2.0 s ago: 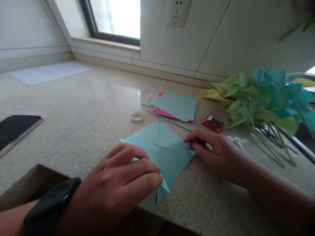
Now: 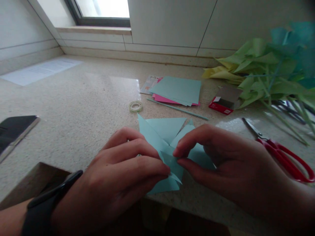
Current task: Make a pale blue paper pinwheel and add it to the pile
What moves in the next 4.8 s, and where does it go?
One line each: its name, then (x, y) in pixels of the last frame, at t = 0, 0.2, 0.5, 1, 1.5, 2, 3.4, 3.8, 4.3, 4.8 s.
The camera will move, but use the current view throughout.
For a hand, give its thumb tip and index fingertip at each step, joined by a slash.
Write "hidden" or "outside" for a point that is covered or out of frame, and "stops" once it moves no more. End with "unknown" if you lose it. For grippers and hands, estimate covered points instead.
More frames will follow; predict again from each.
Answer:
pale blue paper pinwheel: (168, 148) (170, 149) (169, 150) (170, 151) (172, 155) (167, 157) (170, 159) (170, 158) (171, 162) (172, 164)
left hand: (157, 172)/(169, 174) (159, 172)/(170, 173) (159, 171)/(170, 171) (158, 171)/(170, 171) (159, 171)/(171, 161) (160, 171)/(162, 171) (157, 169)/(156, 176) (156, 169)/(158, 175) (156, 173)/(161, 180) (160, 178)/(164, 184)
right hand: (181, 163)/(182, 160) (179, 163)/(181, 162) (177, 165)/(180, 164) (181, 165)/(182, 166) (180, 174)/(179, 171) (175, 174)/(171, 164) (195, 120)/(199, 127) (188, 134)/(189, 134) (192, 148)/(178, 132) (191, 161)/(176, 155)

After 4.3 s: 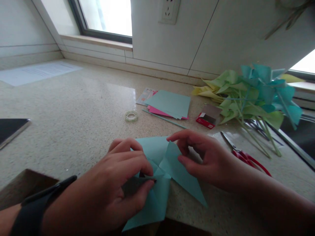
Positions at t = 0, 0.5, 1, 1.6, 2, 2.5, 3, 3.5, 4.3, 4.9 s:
pale blue paper pinwheel: (160, 170) (161, 172) (162, 175) (158, 174) (158, 173) (157, 172) (163, 173) (164, 153) (161, 152) (163, 150)
left hand: (146, 181)/(150, 186) (149, 185)/(152, 190) (148, 188)/(156, 190) (149, 190)/(153, 188) (148, 187)/(153, 188) (151, 186)/(153, 189) (153, 187)/(155, 191) (142, 167)/(148, 169) (145, 168)/(149, 166) (140, 161)/(150, 160)
right hand: (179, 158)/(168, 143) (177, 169)/(165, 163) (173, 175)/(172, 173) (167, 181)/(165, 185) (166, 186)/(163, 189) (165, 192)/(161, 192) (174, 149)/(168, 141) (180, 143)/(181, 131) (186, 147)/(192, 143) (186, 149)/(191, 129)

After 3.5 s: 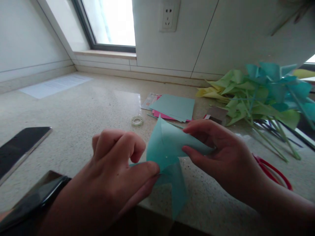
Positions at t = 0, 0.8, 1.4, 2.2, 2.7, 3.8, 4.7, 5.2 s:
left hand: (148, 169)/(154, 172) (151, 170)/(155, 168) (146, 164)/(155, 163) (154, 171)/(161, 170) (155, 173)/(163, 170) (155, 168)/(159, 172) (156, 174)/(164, 175) (152, 177)/(162, 176)
right hand: (183, 147)/(184, 135) (189, 150)/(194, 146) (189, 152)/(193, 133) (195, 159)/(190, 150) (192, 162)/(192, 149) (195, 156)/(194, 151) (189, 158)/(185, 154) (190, 170)/(180, 167)

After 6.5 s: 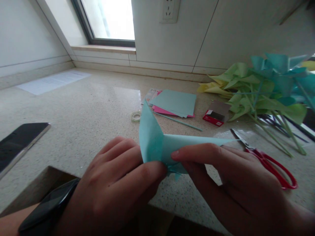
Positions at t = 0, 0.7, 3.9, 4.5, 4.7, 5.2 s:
pale blue paper pinwheel: (164, 149) (164, 150) (181, 172) (173, 164) (168, 156) (167, 154)
left hand: (153, 174)/(161, 175) (152, 173)/(160, 175) (171, 202)/(175, 184) unknown

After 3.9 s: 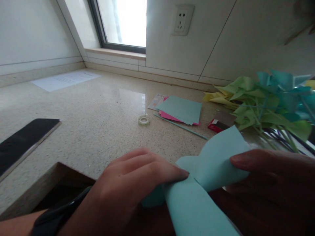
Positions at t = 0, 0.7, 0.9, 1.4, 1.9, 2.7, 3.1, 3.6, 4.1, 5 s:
pale blue paper pinwheel: (196, 180) (184, 170) (180, 162) (178, 161) (184, 162) (217, 137) (228, 115) (228, 132) (181, 175) (175, 159)

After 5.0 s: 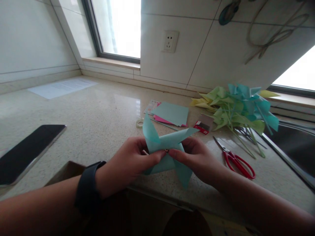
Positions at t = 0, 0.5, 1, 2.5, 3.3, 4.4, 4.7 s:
pale blue paper pinwheel: (166, 149) (165, 149) (177, 139) (232, 103) (239, 103) (194, 152) (195, 153)
thin pale blue stick: (168, 127) (168, 127) hidden (189, 116) (171, 115) (191, 142) (195, 145)
left hand: (167, 154)/(167, 157) (167, 157)/(170, 152) (153, 127)/(164, 143) (189, 119)/(188, 123) (169, 119)/(169, 118) (177, 147)/(195, 145) (180, 151)/(208, 146)
right hand: (168, 152)/(167, 152) (163, 156)/(165, 154) (180, 139)/(178, 140) (233, 103)/(233, 103) (232, 111)/(238, 110) (203, 147)/(204, 150) (211, 153)/(203, 155)

